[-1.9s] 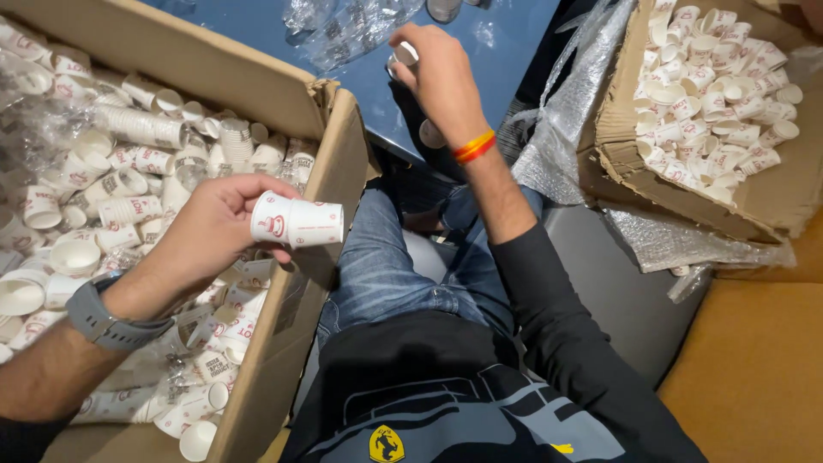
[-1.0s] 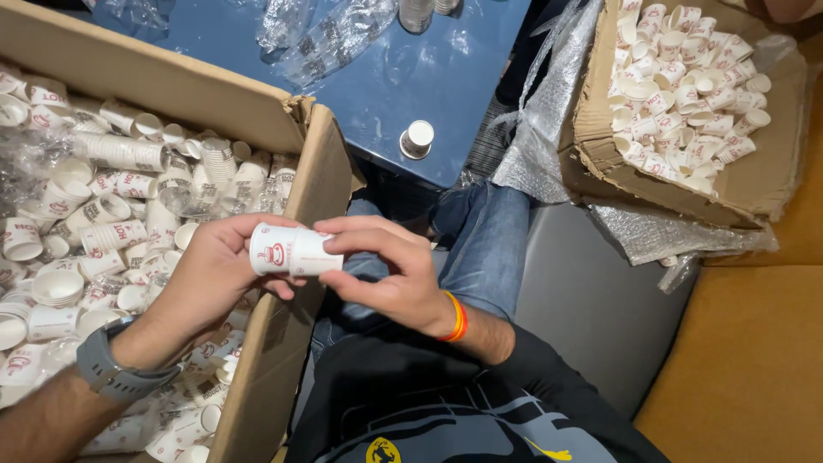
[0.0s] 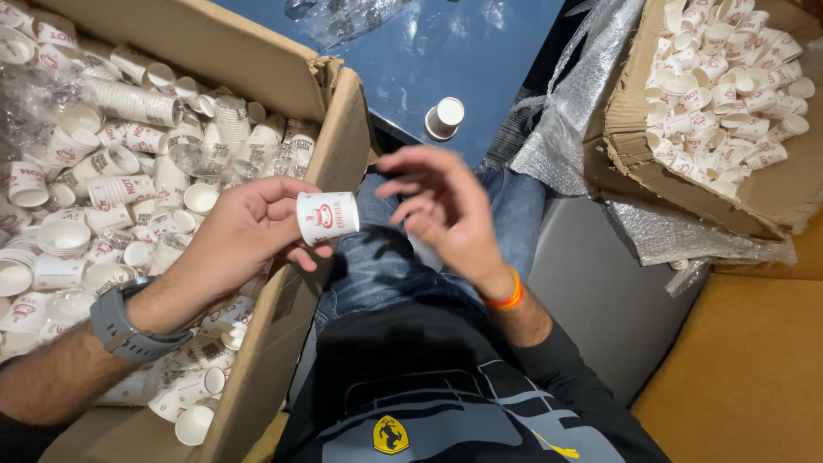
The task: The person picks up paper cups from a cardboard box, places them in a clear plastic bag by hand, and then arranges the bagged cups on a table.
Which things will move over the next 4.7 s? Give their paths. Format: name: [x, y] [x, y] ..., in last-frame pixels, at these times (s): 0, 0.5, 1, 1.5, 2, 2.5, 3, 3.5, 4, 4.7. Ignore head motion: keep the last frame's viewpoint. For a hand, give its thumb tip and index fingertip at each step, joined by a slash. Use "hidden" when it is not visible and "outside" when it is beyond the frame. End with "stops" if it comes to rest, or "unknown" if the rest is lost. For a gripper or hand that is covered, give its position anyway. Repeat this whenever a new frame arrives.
white paper cup with red print: [328, 216] [468, 98] [442, 104] [454, 112] [454, 112] [454, 112] [454, 112] [454, 112] hidden hidden
white paper cup with red print: hidden hidden hidden hidden hidden hidden [392, 232] [523, 115] [471, 107] [478, 113]
left hand: [312, 215]/[327, 204] [215, 136]/[218, 122] [185, 184]/[180, 162] [19, 158]/outside [198, 104]/[163, 84] [164, 89]/[158, 87] [378, 211]/[372, 188] [193, 70]/[188, 66] [167, 130]/[140, 115] [202, 95]/[164, 66]
right hand: [400, 213]/[410, 155] [470, 120]/[476, 108] [436, 124]/[438, 113] [467, 150]/[480, 128] [475, 193]/[483, 182] [468, 199]/[472, 189] [417, 221]/[411, 173] [495, 126]/[527, 92] [458, 129]/[481, 79] [480, 171]/[513, 127]

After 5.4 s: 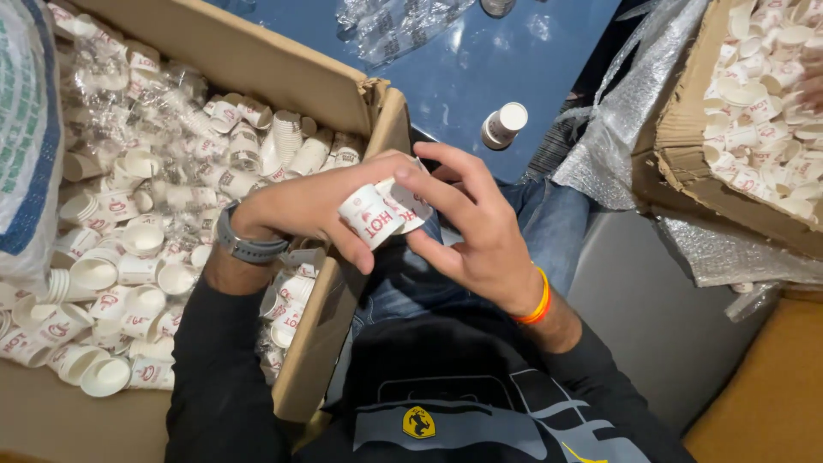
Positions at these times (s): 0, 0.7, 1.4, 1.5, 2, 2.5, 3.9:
white paper cup with red print: [369, 216] [398, 150] [538, 113] [538, 110] [522, 107] hidden hidden
white paper cup with red print: hidden [444, 148] [575, 145] [568, 134] [552, 100] [542, 95] hidden
white paper cup with red print: [406, 203] [461, 183] [603, 175] [597, 163] [576, 129] [552, 133] [527, 112]
crumpled clear plastic bag: [399, 26] [399, 26] [399, 26] [399, 26] [399, 26] [399, 26] outside
left hand: [366, 276]/[425, 190] [403, 164]/[419, 131] [522, 128]/[551, 89] [523, 129]/[555, 89] [520, 134]/[545, 75] [543, 122]/[559, 75] [464, 47]/outside
right hand: [405, 230]/[403, 177] [455, 177]/[470, 150] [602, 163]/[620, 145] [596, 153]/[613, 135] [582, 119]/[583, 105] [552, 125]/[565, 116] [507, 147]/[536, 121]

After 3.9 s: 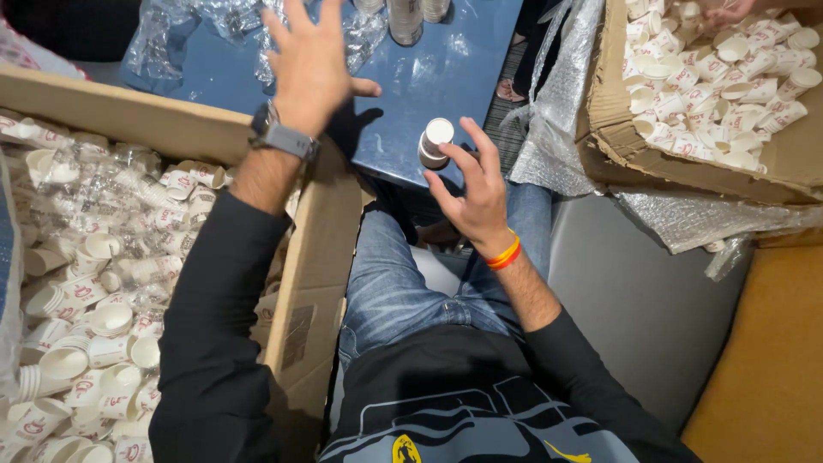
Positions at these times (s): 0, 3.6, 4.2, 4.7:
clear plastic cup sleeve: hidden [206, 405] outside [720, 174]
left hand: [371, 87]/[336, 7] [182, 358]/[166, 337] [299, 389]/[302, 373] [143, 309]/[132, 274]
right hand: [430, 172]/[446, 144] [701, 214]/[711, 194] [524, 385]/[595, 296] [746, 201]/[744, 198]

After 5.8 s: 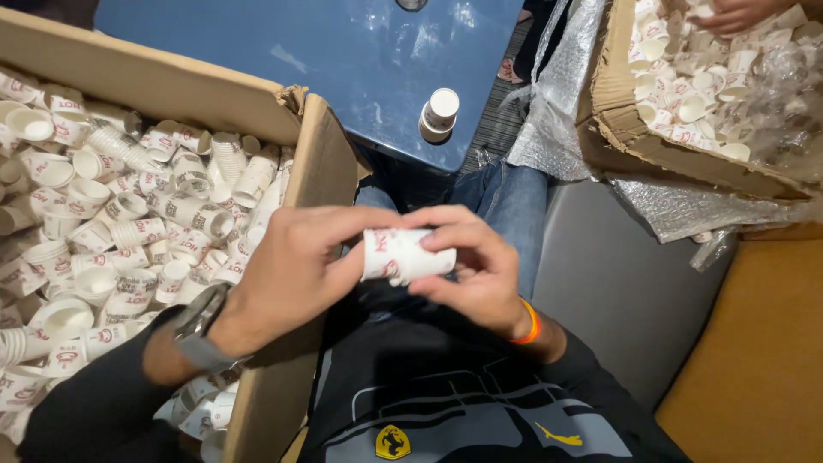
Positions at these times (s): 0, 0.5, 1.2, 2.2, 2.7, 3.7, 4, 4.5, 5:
white paper cup with red print: [427, 255] [460, 97] [442, 114] hidden hidden hidden hidden hidden hidden
white paper cup with red print: [397, 255] [420, 186] [477, 111] [440, 111] hidden hidden hidden hidden hidden
white paper cup with red print: [375, 255] [382, 187] [381, 177] [390, 184] [429, 110] [425, 124] stops
white paper cup with red print: hidden hidden hidden hidden hidden [152, 150] [168, 159] [233, 175] [473, 139]
left hand: [383, 242]/[394, 220] [380, 184]/[391, 169] [379, 174]/[382, 155] [395, 188]/[389, 179] [174, 126]/[169, 124] [134, 145]/[136, 133] [169, 162]/[167, 154] [237, 183]/[240, 160] [154, 107]/[158, 102]
right hand: [420, 294]/[431, 235] [451, 113]/[461, 76] [474, 128]/[499, 97] [411, 208]/[420, 165] [437, 117]/[454, 98] [463, 173]/[498, 151] [439, 198]/[467, 171] [412, 223]/[420, 175] [480, 154]/[499, 138]

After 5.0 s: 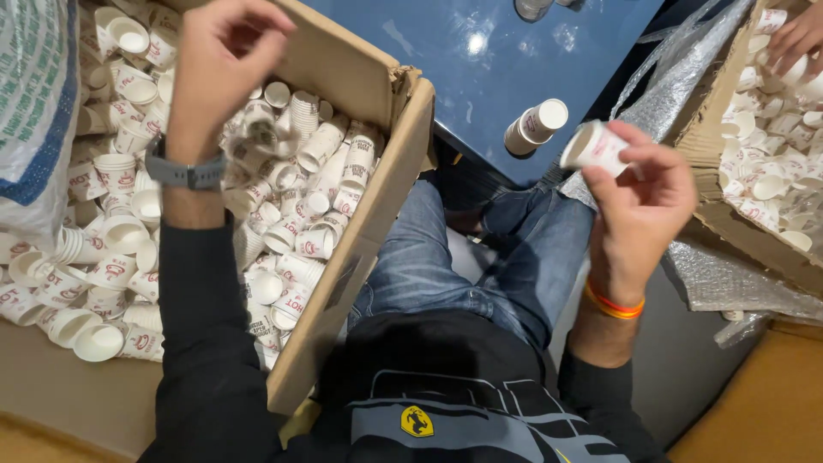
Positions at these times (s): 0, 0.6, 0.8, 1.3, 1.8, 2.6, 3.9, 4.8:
white paper cup with red print: [595, 149] [570, 109] [555, 105] [537, 114] [563, 132] hidden hidden hidden
white paper cup with red print: hidden hidden [250, 62] [302, 54] [501, 181] [558, 135] hidden hidden
white paper cup with red print: hidden hidden hidden [293, 53] [466, 178] [474, 180] [552, 117] [552, 117]
left hand: [279, 39]/[284, 36] [271, 88]/[271, 83] [243, 63]/[227, 38] [268, 54]/[285, 23] [469, 186]/[493, 161] [468, 180]/[482, 149] [251, 78]/[235, 56] [264, 86]/[238, 76]
right hand: [591, 166]/[615, 155] [548, 119]/[579, 85] [538, 108]/[552, 91] [515, 109]/[533, 88] [497, 238]/[551, 150] [541, 162]/[568, 134] [551, 193]/[599, 169] [518, 219]/[537, 202]

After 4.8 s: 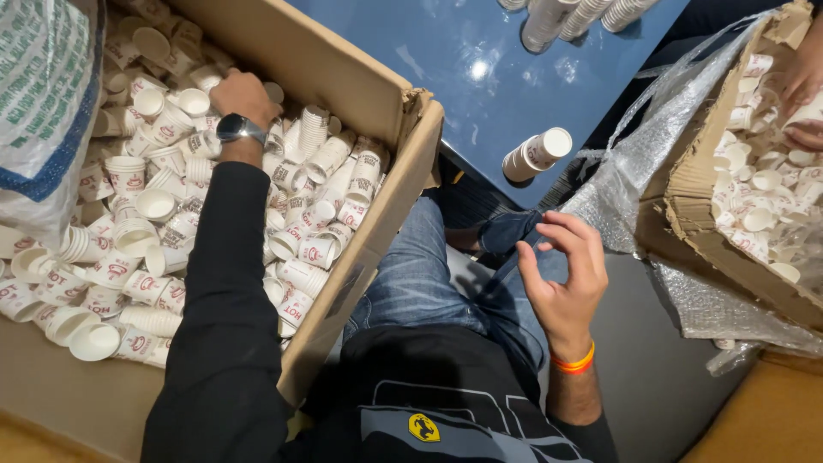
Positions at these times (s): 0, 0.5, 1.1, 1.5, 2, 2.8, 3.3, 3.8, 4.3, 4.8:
white paper cup with red print: hidden [344, 82] [537, 189] [624, 133] [568, 141] hidden hidden hidden hidden hidden
white paper cup with red print: hidden hidden [514, 191] [519, 176] [523, 181] [566, 141] [567, 141] hidden hidden hidden
white paper cup with red print: hidden hidden [512, 192] [506, 174] [510, 177] [530, 189] [535, 189] [583, 138] [565, 139] [567, 140]
white paper cup with red print: hidden [280, 99] [468, 200] [458, 188] [459, 190] [460, 195] [465, 197] [465, 186] [470, 188] [479, 190]
left hand: [275, 102]/[251, 92] [324, 123]/[333, 68] [508, 221]/[525, 164] [497, 205]/[505, 149] [503, 211]/[499, 153] [503, 215]/[502, 165] [506, 223]/[509, 159] [472, 208]/[492, 130] [478, 207]/[492, 133] [486, 170]/[503, 168]
right hand: [522, 242]/[541, 226] [517, 248]/[523, 206] [540, 203]/[546, 189] [611, 149]/[648, 137] [548, 167]/[582, 138] [550, 153]/[573, 133] [525, 207]/[557, 171] [558, 152]/[586, 130] [541, 156]/[565, 136] [451, 224]/[497, 204]

